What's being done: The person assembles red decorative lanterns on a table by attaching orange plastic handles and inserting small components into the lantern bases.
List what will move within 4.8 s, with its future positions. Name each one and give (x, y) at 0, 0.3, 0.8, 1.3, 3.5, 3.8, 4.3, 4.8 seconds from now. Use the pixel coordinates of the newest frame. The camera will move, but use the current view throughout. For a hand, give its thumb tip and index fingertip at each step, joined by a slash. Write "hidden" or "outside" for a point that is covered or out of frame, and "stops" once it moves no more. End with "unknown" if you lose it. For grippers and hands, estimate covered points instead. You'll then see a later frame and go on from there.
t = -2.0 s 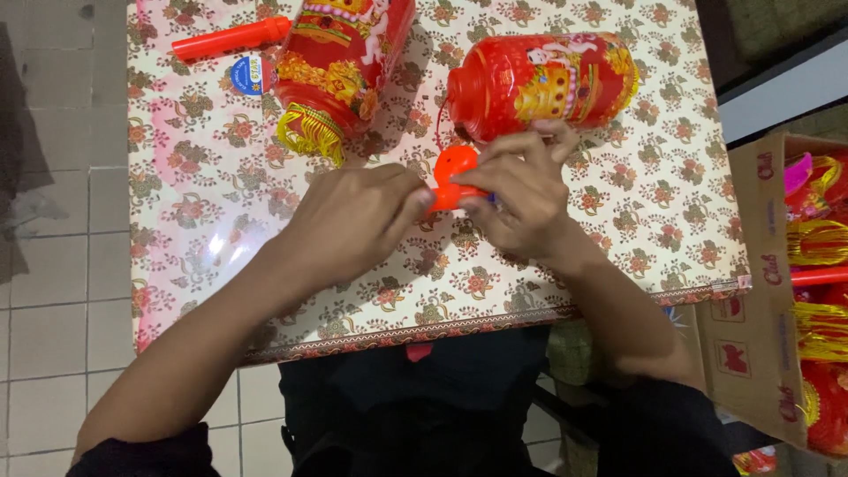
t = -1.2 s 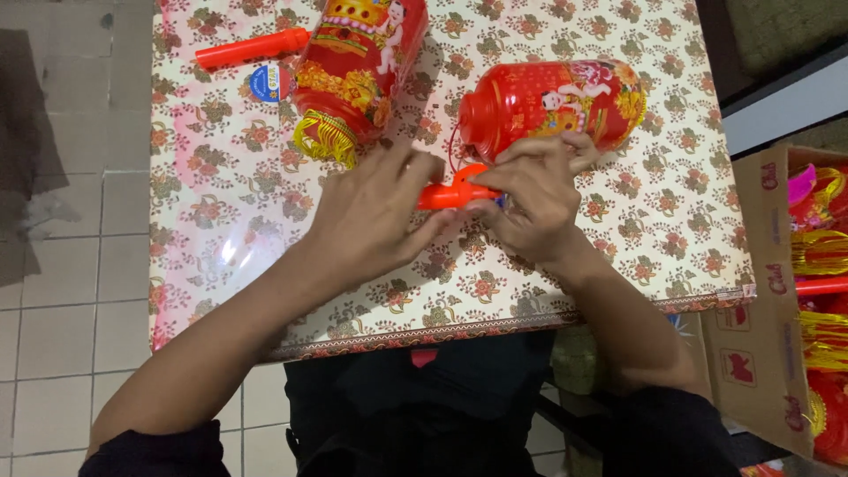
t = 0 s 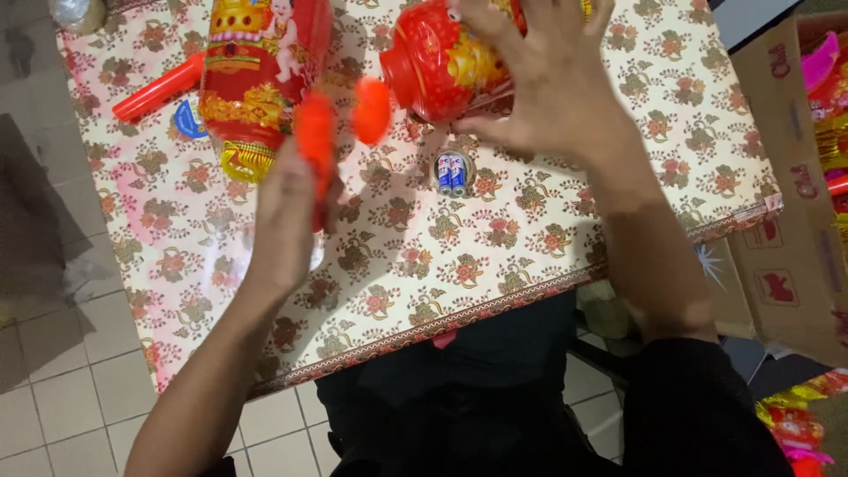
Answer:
red lantern with gold tassel: (477, 53) (457, 32) (454, 41) (433, 95) (828, 84) outside outside outside
orange plastic lantern handle: (315, 152) (262, 143) (267, 165) (296, 163) hidden hidden outside outside
red lantern with gold tassel: (261, 66) (261, 66) (261, 66) (261, 66) (261, 66) (261, 66) (261, 66) (281, 77)
left hand: (295, 164)/(340, 159) (241, 138)/(297, 132) (232, 146)/(256, 88) (307, 167)/(314, 115) unknown
right hand: (453, 139)/outside (442, 104)/outside (485, 146)/outside (454, 203)/(499, 33) outside outside outside unknown

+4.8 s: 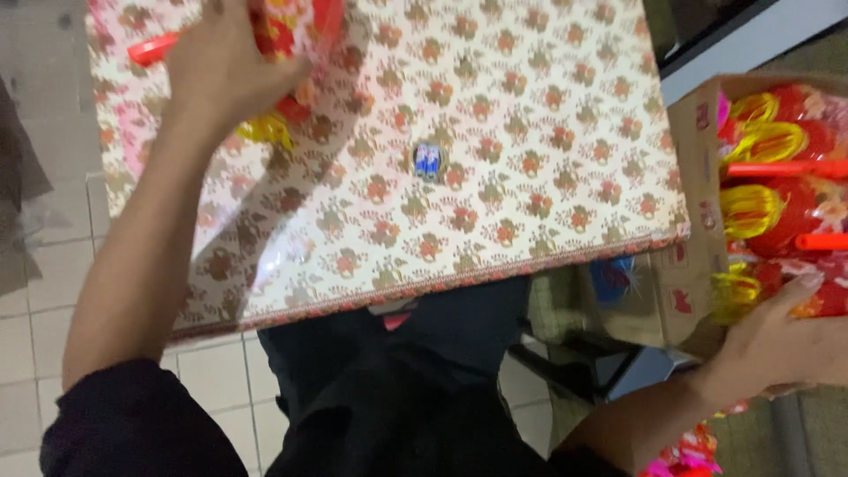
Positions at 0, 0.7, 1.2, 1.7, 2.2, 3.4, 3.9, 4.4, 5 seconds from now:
red lantern with gold tassel: (780, 281) (762, 288) stops
red lantern with gold tassel: (285, 46) (321, 57) (289, 57) (293, 31) (264, 70) (252, 30) (294, 44) stops
orange plastic lantern handle: (155, 49) (155, 49) (325, 35) (474, 23) (427, 142) (444, 106) (406, 142) (411, 121) (410, 119)
orange handle screw cap: hidden hidden hidden outside (371, 127) (408, 99) (373, 130) (355, 113) (353, 109)
left hand: (302, 59)/(259, 9) (261, 61)/(288, 25) (190, 59)/(252, 54) (290, 95)/(251, 3) (361, 133)/(368, 108) (281, 95)/(331, 56) (373, 117)/(365, 115) (368, 121)/(356, 102) (366, 117)/(357, 98)

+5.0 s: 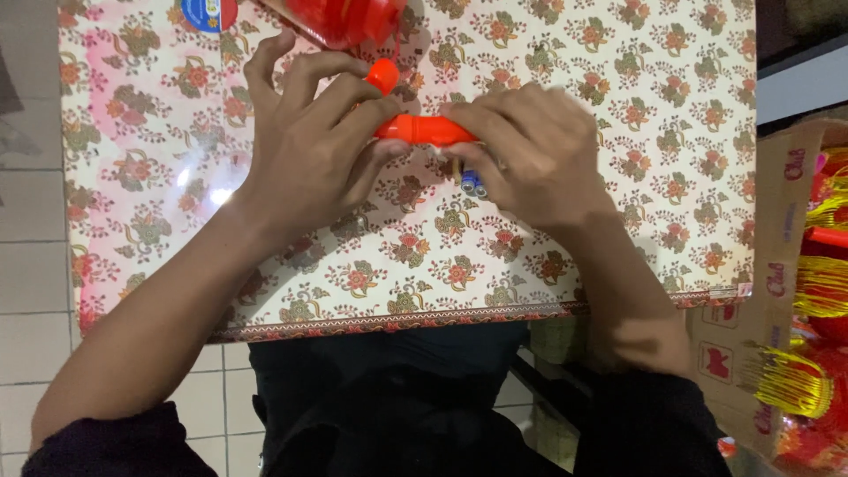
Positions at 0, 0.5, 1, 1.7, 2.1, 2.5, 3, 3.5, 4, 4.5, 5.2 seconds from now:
orange plastic lantern handle: (457, 133) (451, 137) (485, 132) (518, 99) (519, 133) (505, 142) (496, 152) (504, 145) (500, 151) (486, 153) (498, 144)
orange handle screw cap: (399, 129) (402, 129) (414, 139) (427, 121) (435, 127) (443, 135) (445, 148) (432, 135) (431, 140) (429, 143) (423, 132)
left hand: (413, 139)/(400, 105) (414, 143)/(408, 110) (409, 140)/(413, 125) (435, 121)/(426, 102) (444, 142)/(444, 118) (441, 148)/(452, 120) (452, 153)/(457, 128) (446, 169)/(432, 113) (446, 166)/(444, 106) (448, 159)/(434, 123) (443, 150)/(431, 118)
right hand: (447, 141)/(449, 115) (444, 152)/(447, 118) (447, 121)/(455, 124) (497, 117)/(504, 82) (500, 145)/(481, 116) (494, 151)/(480, 120) (485, 158)/(467, 131) (478, 154)/(469, 129) (478, 150)/(463, 135) (470, 145)/(454, 135) (472, 153)/(478, 125)

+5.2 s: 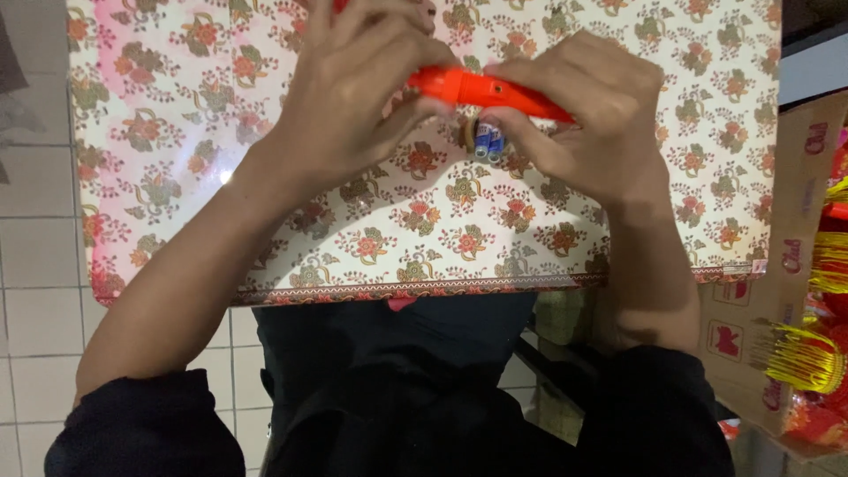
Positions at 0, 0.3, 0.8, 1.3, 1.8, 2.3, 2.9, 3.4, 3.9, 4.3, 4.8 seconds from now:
orange plastic lantern handle: (514, 98) (505, 97) (523, 88) (550, 51) (553, 46) (550, 47) (552, 60) outside outside outside (578, 21)
orange handle screw cap: (437, 83) (441, 87) (434, 74) (434, 62) (448, 67) (439, 67) (430, 54) outside outside outside (415, 63)
left hand: (458, 101)/(445, 70) (435, 74)/(430, 73) (420, 55)/(418, 80) (441, 66)/(442, 48) (479, 74)/(434, 52) (460, 73)/(423, 55) (448, 71)/(428, 26) (404, 3)/outside (392, 11)/outside (407, 43)/outside (413, 64)/(402, 33)
right hand: (487, 107)/(493, 80) (479, 100)/(494, 73) (481, 92)/(504, 70) (535, 64)/(537, 23) (548, 75)/(559, 24) (543, 78)/(546, 28) (573, 54)/(568, 22) outside outside outside outside

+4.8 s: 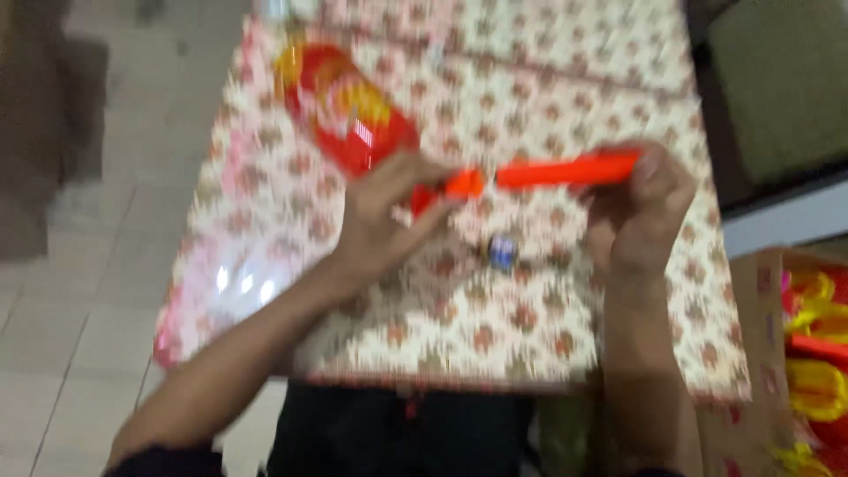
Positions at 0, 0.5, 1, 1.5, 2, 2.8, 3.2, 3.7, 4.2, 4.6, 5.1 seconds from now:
orange plastic lantern handle: (567, 171) (578, 164) (553, 169) (560, 163) (544, 171) (524, 170) stops
orange handle screw cap: (464, 184) (463, 179) (446, 188) (447, 188) (442, 198) (438, 201) (439, 194) (441, 198) (441, 198) (436, 195) (433, 197)
left hand: (463, 184)/(458, 166) (462, 195)/(456, 168) (469, 206)/(471, 166) (466, 200)/(464, 182) (464, 196)/(460, 188) (457, 190)/(448, 191) (465, 190)/(453, 174) (467, 189)/(460, 175) (464, 189)/(455, 183) (458, 183)/(454, 167) (455, 182)/(452, 173)
right hand: (658, 151)/(619, 147) (650, 155)/(637, 143) (625, 158)/(614, 145) (628, 149)/(621, 141) (614, 142)/(603, 135) (573, 142)/(549, 145) (580, 138)/(555, 146) (575, 139)/(555, 147) (574, 141)/(553, 146) (584, 151)/(569, 150) (586, 147)/(573, 147)

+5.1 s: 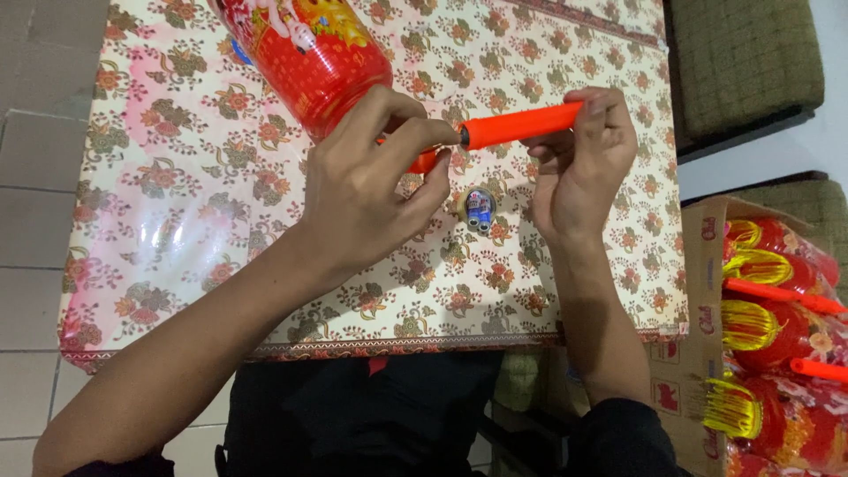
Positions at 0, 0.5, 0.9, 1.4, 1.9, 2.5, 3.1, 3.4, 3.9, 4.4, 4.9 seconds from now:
orange plastic lantern handle: (525, 125) (525, 132) (525, 133) (529, 133) (529, 129) (518, 126) (541, 148) (540, 161) (535, 158) (511, 166) (515, 201)
orange handle screw cap: (424, 162) (416, 159) (418, 155) (430, 169) (431, 161) (424, 156) (428, 152) (442, 169) (453, 157) (455, 163) (479, 165)
left hand: (449, 144)/(448, 133) (441, 135)/(438, 132) (441, 130)/(436, 128) (452, 141)/(443, 138) (447, 131)/(440, 132) (446, 129)/(432, 126) (459, 177)/(446, 74) (463, 181)/(468, 105) (462, 170)/(480, 108) (447, 174)/(479, 111) (440, 182)/(495, 156)
right hand: (597, 104)/(575, 103) (608, 118)/(584, 112) (606, 123)/(590, 124) (606, 110)/(577, 111) (598, 104)/(569, 110) (584, 103)/(556, 112) (619, 142)/(605, 113) (603, 170)/(596, 130) (553, 175)/(550, 115) (542, 158)/(540, 164) (547, 185)/(541, 213)

